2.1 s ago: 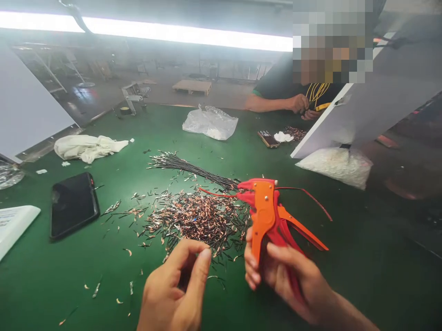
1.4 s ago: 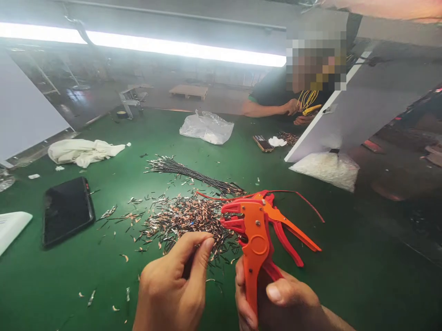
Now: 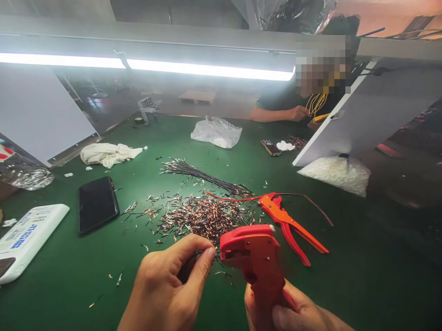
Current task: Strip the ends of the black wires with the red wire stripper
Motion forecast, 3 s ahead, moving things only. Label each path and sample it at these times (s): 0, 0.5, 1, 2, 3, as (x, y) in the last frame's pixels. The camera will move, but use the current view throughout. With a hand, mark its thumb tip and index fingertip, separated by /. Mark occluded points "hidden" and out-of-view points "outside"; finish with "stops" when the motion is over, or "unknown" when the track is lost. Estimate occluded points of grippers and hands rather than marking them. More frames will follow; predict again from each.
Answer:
red and orange wire stripper: (264, 267) (263, 265) (263, 259) (260, 268) (261, 249)
thin black wire: (216, 248) (214, 255) (211, 255) (208, 261) (203, 238)
left hand: (213, 250)/(215, 267) (211, 258)/(211, 277) (209, 247)/(202, 280) (196, 262)/(198, 280) (195, 240)/(199, 253)
right hand: (271, 322)/(253, 321) (271, 326)/outside (270, 293)/(262, 311) (269, 303)/outside (271, 288)/(254, 309)

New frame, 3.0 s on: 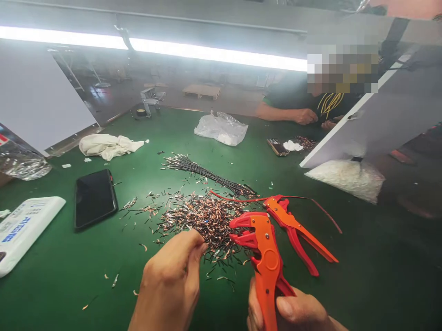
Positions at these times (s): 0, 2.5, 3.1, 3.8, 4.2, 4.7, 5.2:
red and orange wire stripper: (268, 257) (253, 248) (298, 200) (291, 231) (293, 231) (290, 237) (286, 241)
thin black wire: (207, 243) hidden (229, 179) (250, 202) (253, 202) (257, 211) (252, 211)
right hand: (280, 302)/(259, 323) (260, 300)/(239, 276) (280, 218)/(260, 201) (291, 251)/(263, 243) (296, 256)/(266, 246) (291, 267)/(267, 261) (283, 258)/(272, 275)

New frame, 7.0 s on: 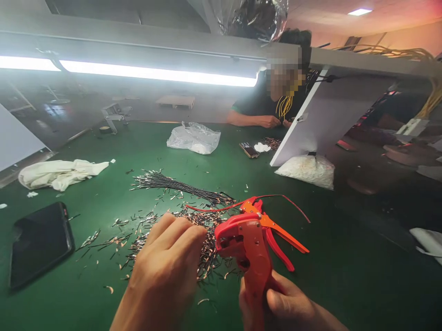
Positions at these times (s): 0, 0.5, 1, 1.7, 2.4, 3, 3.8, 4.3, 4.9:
red and orange wire stripper: (258, 261) (266, 253) (262, 259) (258, 255) (248, 249) (282, 220) (224, 200) (238, 227) (257, 223)
thin black wire: (209, 232) (208, 235) (220, 241) (216, 241) (211, 227) (198, 215) (200, 205) (200, 210) (206, 206)
left hand: (196, 235)/(206, 242) (192, 239)/(204, 244) (202, 248)/(215, 247) (198, 249)/(214, 249) (196, 232)/(208, 239) (193, 222)/(198, 226) (198, 214)/(202, 219) (201, 220)/(205, 218) (202, 220)/(208, 214)
right hand: (265, 293)/(247, 302) (278, 291)/(251, 312) (274, 297)/(245, 313) (267, 292)/(252, 303) (248, 272)/(241, 303) (264, 242)/(257, 238) (235, 221)/(235, 209) (252, 235)/(227, 256) (268, 232)/(238, 248)

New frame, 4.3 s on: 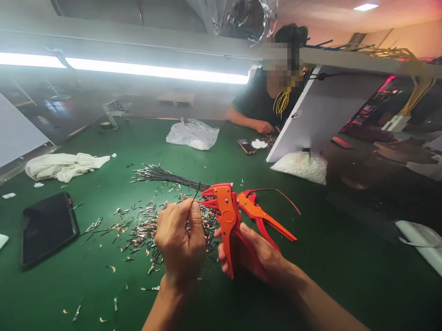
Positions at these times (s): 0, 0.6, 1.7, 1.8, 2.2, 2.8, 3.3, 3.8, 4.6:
red and orange wire stripper: (229, 215) (246, 211) (248, 226) (246, 228) (246, 230) (241, 236) (255, 208) (255, 206) (253, 203)
thin black wire: (194, 198) (199, 194) (191, 223) (189, 225) (192, 225) (197, 229) hidden hidden hidden
left hand: (194, 206)/(199, 205) (195, 206)/(201, 201) (183, 234)/(188, 226) (184, 236)/(189, 232) (180, 237)/(191, 229) (182, 239)/(193, 230) (167, 226)/(176, 229) (197, 188)/(194, 179) (213, 175)/(211, 167)
right hand: (241, 222)/(218, 240) (255, 219)/(228, 232) (257, 228)/(227, 255) (253, 229)/(225, 256) (252, 230)/(228, 264) (249, 236)/(226, 266) (263, 215)/(240, 228) (264, 212)/(241, 226) (262, 209)/(240, 221)

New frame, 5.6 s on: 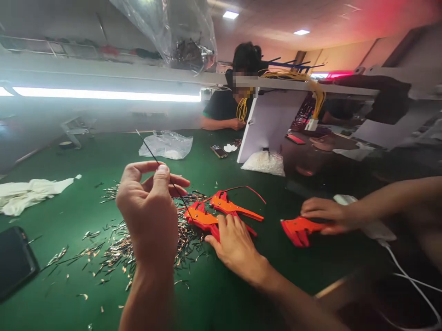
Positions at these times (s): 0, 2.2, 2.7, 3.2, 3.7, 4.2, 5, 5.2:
red and orange wire stripper: (209, 221) (197, 215) stops
red and orange wire stripper: (303, 227) (205, 202) (209, 204) (205, 205) (188, 211) (164, 227) (189, 219) (188, 216)
thin black wire: (160, 165) hidden hidden (163, 210) (161, 214) hidden hidden hidden
right hand: (207, 235)/(213, 222) (183, 236)/(183, 228) (188, 239)/(174, 226) (207, 241)/(187, 231) (196, 245)/(194, 240) (196, 252)/(177, 239) (192, 265)/(186, 243) (188, 264)/(179, 235)

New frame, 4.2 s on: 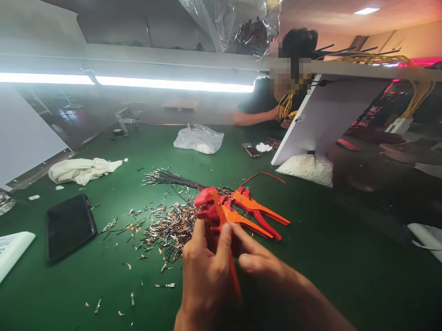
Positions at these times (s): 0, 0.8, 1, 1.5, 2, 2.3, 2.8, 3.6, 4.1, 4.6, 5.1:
red and orange wire stripper: (220, 223) (239, 219) (236, 214) (246, 210) (251, 233) (251, 236) (247, 236) (251, 228) (243, 239) (241, 244) (239, 243)
thin black wire: hidden hidden hidden (196, 214) (202, 221) (195, 221) (200, 221) (203, 224) (227, 234) (226, 235) (227, 241)
left hand: (227, 223)/(223, 221) (228, 235)/(222, 232) (222, 232)/(225, 241) (187, 224)/(197, 220) (194, 226)/(202, 226) (190, 227)/(195, 226) (197, 227)/(200, 223) (196, 232)/(201, 228) (220, 243)/(229, 245) (220, 242)/(227, 242) (221, 247)/(227, 263)
right hand: (245, 256)/(217, 235) (230, 266)/(224, 241) (225, 263)/(216, 230) (248, 255)/(230, 232) (262, 273)/(236, 259) (259, 275)/(235, 260) (247, 270)/(230, 251) (255, 266)/(234, 248) (240, 275)/(230, 263) (240, 281)/(233, 276) (240, 269)/(232, 279)

